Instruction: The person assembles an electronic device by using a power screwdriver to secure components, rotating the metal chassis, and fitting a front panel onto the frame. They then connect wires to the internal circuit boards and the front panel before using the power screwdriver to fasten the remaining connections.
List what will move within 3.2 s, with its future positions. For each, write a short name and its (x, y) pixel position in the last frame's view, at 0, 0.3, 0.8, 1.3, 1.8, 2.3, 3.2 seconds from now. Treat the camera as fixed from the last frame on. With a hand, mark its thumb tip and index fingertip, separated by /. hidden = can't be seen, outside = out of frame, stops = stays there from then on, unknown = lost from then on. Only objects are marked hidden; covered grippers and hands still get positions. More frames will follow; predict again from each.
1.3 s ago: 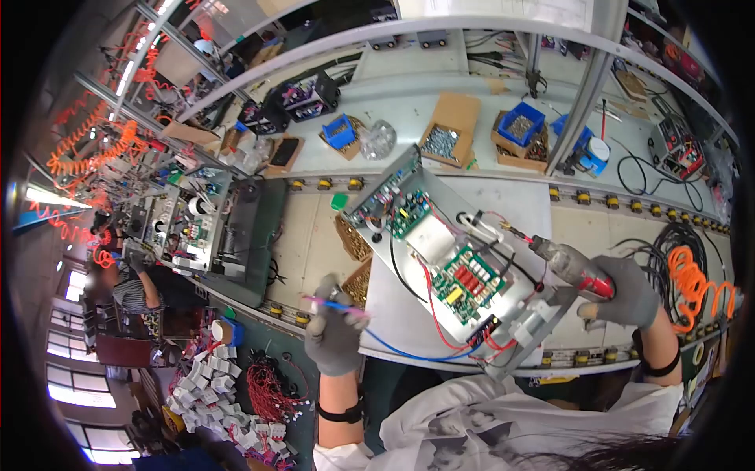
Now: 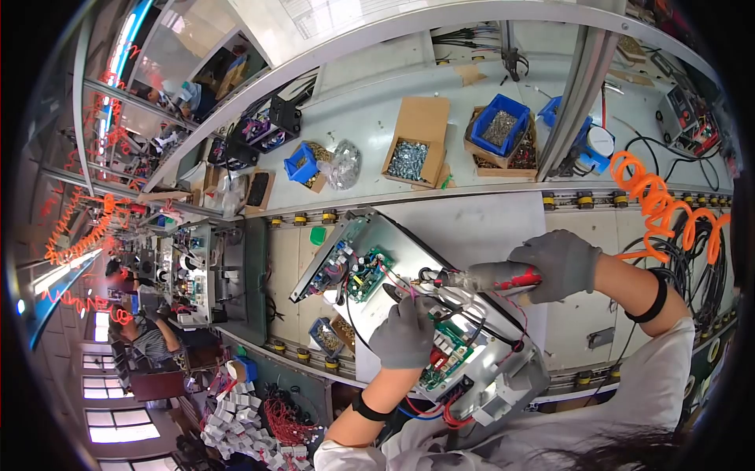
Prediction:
red and grey power screwdriver: (495, 277) (486, 270) (486, 277) (479, 264) (459, 252) (450, 247) (433, 244)
blue wire with terminal: (415, 309) (417, 307) (414, 306) (422, 310) (435, 318) (432, 322) (426, 321)
left hand: (418, 307)/(411, 302) (422, 305)/(414, 310) (416, 301)/(409, 310) (428, 318)/(421, 314) (445, 334)/(431, 320) (444, 339)/(427, 322) (434, 345)/(419, 329)
right hand: (528, 299)/(523, 267) (522, 291)/(512, 254) (517, 299)/(513, 267) (511, 278)/(502, 249) (495, 250)/(477, 232) (485, 237)/(465, 223) (462, 235)/(443, 222)

